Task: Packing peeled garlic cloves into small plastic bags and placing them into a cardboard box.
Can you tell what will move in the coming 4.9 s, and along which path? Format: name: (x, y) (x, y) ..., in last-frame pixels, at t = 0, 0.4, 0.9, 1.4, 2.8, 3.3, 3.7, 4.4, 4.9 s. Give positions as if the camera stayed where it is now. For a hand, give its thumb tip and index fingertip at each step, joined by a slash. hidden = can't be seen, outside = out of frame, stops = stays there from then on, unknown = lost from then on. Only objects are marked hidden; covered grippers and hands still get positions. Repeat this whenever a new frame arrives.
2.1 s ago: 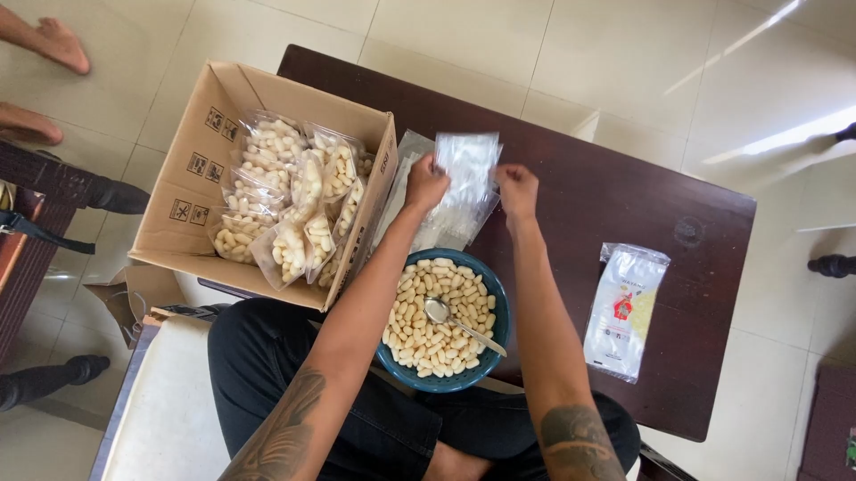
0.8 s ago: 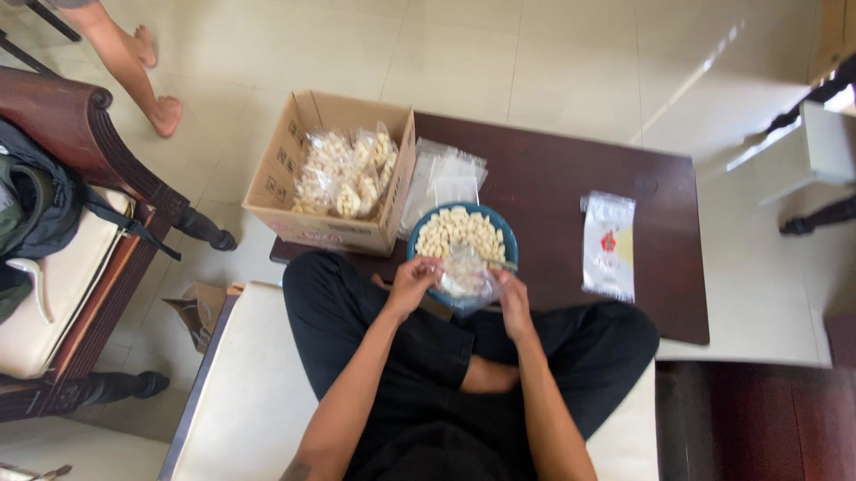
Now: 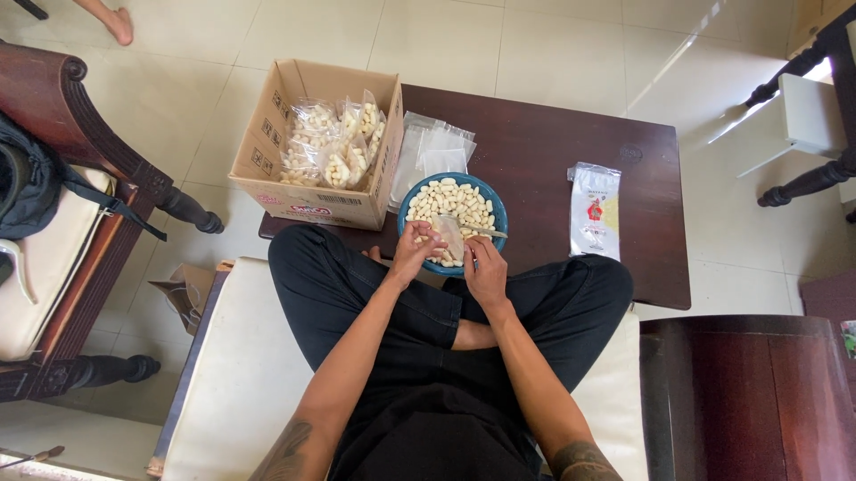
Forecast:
small clear plastic bag: (449, 238) (449, 230) (445, 225) (444, 226) (449, 229) (454, 236) (455, 237) (456, 230) (461, 256)
left hand: (439, 236)/(429, 225) (441, 249)/(430, 235) (431, 242)/(426, 235) (432, 236)/(430, 231) (436, 247)/(426, 241) (432, 246)/(426, 256) (432, 247)/(424, 262) (458, 264)/(443, 223) (452, 282)/(486, 222)
right hand: (467, 244)/(463, 242) (459, 249)/(458, 245) (451, 247)/(459, 239) (440, 257)/(447, 235) (469, 247)/(472, 236) (478, 246)/(480, 244) (480, 244)/(484, 251) (480, 248)/(478, 233) (469, 236)/(470, 239)

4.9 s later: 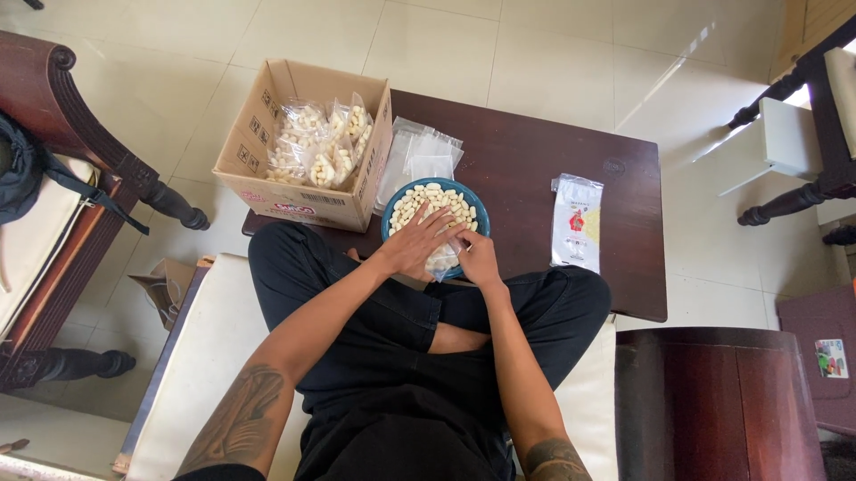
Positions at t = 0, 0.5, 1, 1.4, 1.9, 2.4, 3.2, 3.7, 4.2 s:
small clear plastic bag: (441, 258) (436, 252) (441, 248) (441, 245) (424, 209) (411, 217) (409, 215) (412, 216) (416, 220)
left hand: (432, 283)/(466, 225) (438, 278)/(440, 226) (437, 276)/(439, 218) (429, 269)/(433, 217) (427, 235)/(408, 181) (419, 242)/(395, 199) (421, 236)/(393, 188) (426, 239)/(397, 194) (424, 247)/(400, 198)
right hand: (451, 238)/(452, 242) (442, 249)/(442, 252) (452, 245)/(448, 247) (456, 242)/(453, 242) (465, 237)/(466, 226) (476, 241)/(477, 230) (489, 227)/(481, 228) stops

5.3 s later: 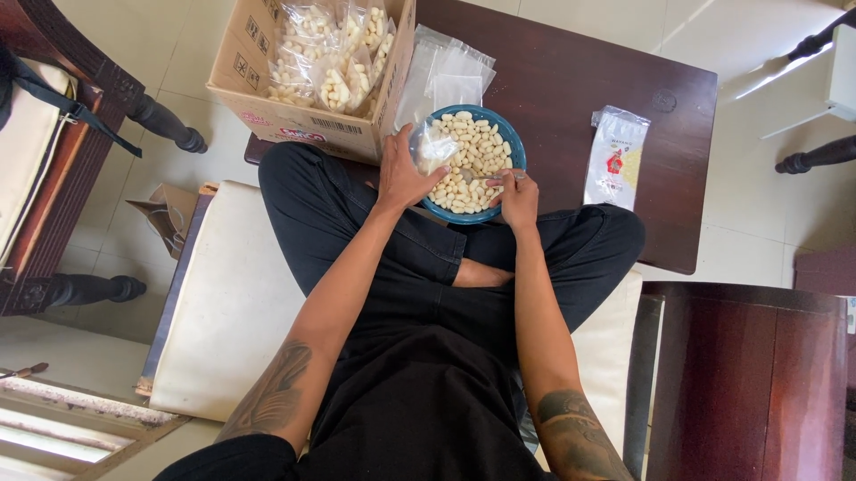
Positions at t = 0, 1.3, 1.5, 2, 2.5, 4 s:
small clear plastic bag: (433, 148) (448, 164) (451, 166) (445, 157) (422, 161) (437, 150)
metal spoon: (484, 176) (467, 156) (468, 159) (466, 147) (483, 179) (492, 151)
left hand: (447, 170)/(410, 123) (456, 189)/(436, 131) (464, 197)/(441, 135) (423, 146)/(424, 151) (405, 141)/(417, 145) (424, 153)/(421, 150)
right hand: (508, 170)/(496, 173) (498, 144)/(482, 148) (491, 147)/(477, 151) (492, 132)/(478, 132) (509, 170)/(499, 175) (527, 151)/(512, 152)

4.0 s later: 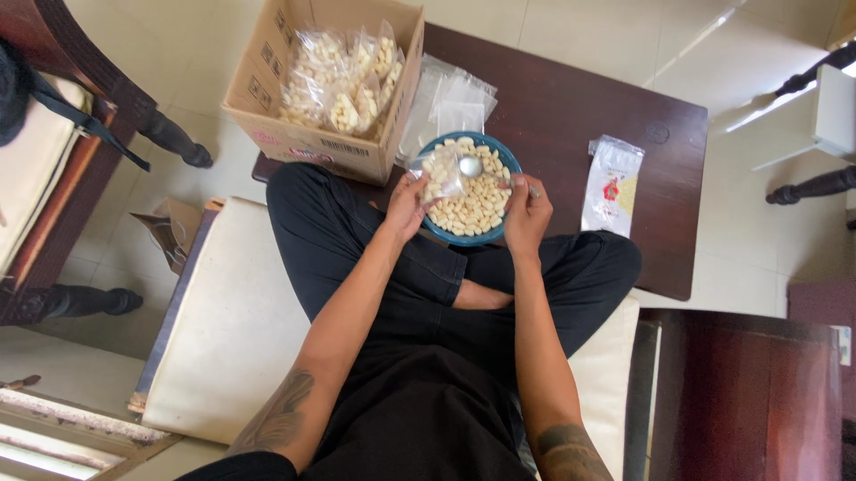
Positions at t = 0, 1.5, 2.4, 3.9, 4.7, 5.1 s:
small clear plastic bag: (439, 174) (440, 179) (446, 191) (437, 175) (429, 166) (428, 172)
metal spoon: (492, 178) (493, 178) (474, 196) (483, 174) (477, 203) (498, 194)
left hand: (426, 176)/(423, 173) (433, 172)/(435, 167) (449, 191)/(452, 177) (421, 163)/(429, 171) (428, 172)/(418, 167) (425, 158)/(420, 165)
right hand: (525, 178)/(511, 179) (525, 176)/(507, 177) (500, 170)/(485, 186) (510, 167)/(498, 170) (501, 196)/(489, 199) (526, 191)/(515, 193)

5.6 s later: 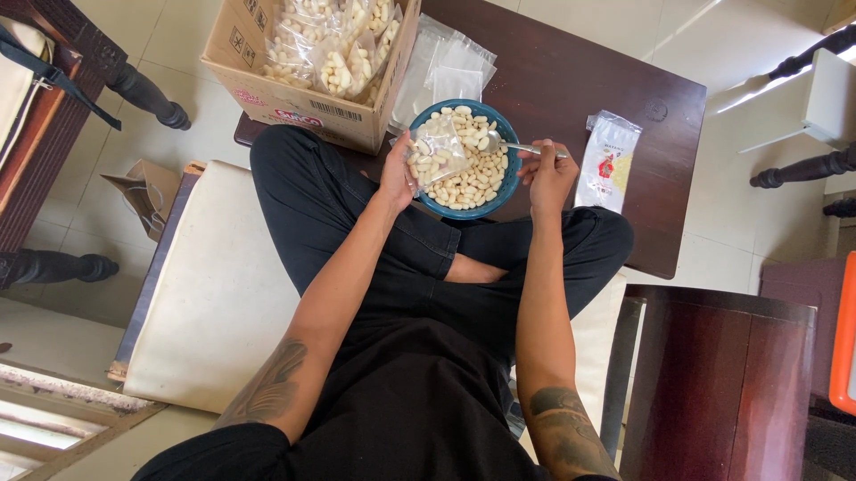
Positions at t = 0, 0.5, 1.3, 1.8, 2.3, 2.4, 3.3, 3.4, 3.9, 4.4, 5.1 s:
metal spoon: (518, 147) (482, 147) (514, 142) (475, 173) (490, 170) (494, 168) (486, 159) (499, 152) (480, 177) (485, 177) (487, 150)
left hand: (412, 124)/(430, 133) (419, 128)/(439, 137) (423, 135)/(430, 137) (394, 124)/(422, 127) (391, 125)/(422, 126) (392, 124)/(423, 127) (399, 124)/(429, 129) (398, 124)/(429, 130) (386, 125)/(414, 130) (389, 127)/(417, 132) (418, 128)/(436, 136)
right hand: (549, 141)/(533, 145) (514, 137)/(500, 144) (550, 146)/(534, 146) (501, 164)/(486, 171) (520, 166)/(506, 168) (524, 166)/(510, 169) (520, 148)/(503, 155) (534, 147)/(517, 151) (508, 166)/(493, 173) (511, 165)/(496, 171) (516, 143)/(502, 147)

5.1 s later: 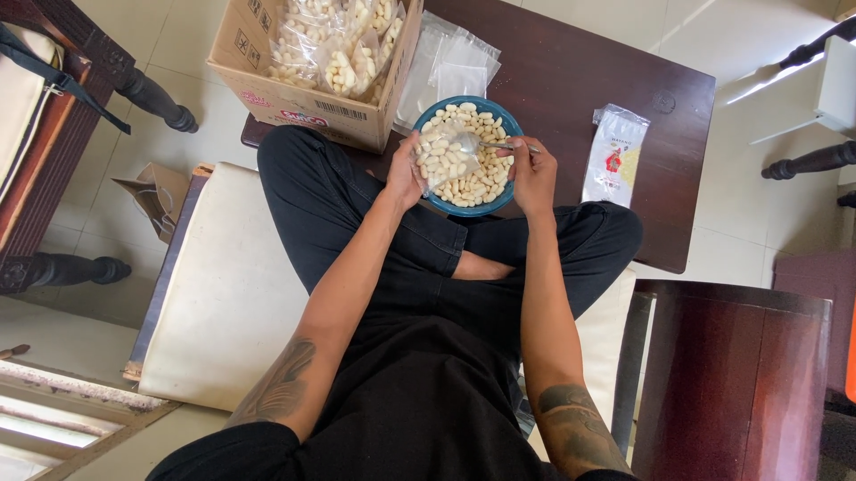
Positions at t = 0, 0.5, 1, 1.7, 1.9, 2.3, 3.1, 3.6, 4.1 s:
small clear plastic bag: (444, 154) (428, 141) (427, 144) (436, 149) (439, 150) (443, 152) (433, 144) (428, 147) (435, 150)
metal spoon: (492, 146) (488, 171) (480, 175) (497, 167) (518, 155) (488, 147) (477, 170) (479, 170) (512, 150)
left hand: (423, 125)/(440, 133) (424, 132)/(426, 131) (420, 130)/(426, 130) (428, 135)/(431, 135) (434, 137)/(435, 136) (434, 138)/(439, 139) (429, 132)/(430, 130) (414, 129)/(425, 131) (425, 133)/(430, 136)
right hand: (521, 138)/(507, 142) (519, 163)/(506, 167) (508, 165)/(496, 170) (527, 162)/(514, 166) (548, 151)/(534, 154) (516, 141)/(502, 144) (505, 164)/(492, 167) (511, 165)/(498, 167) (543, 149)/(529, 152)

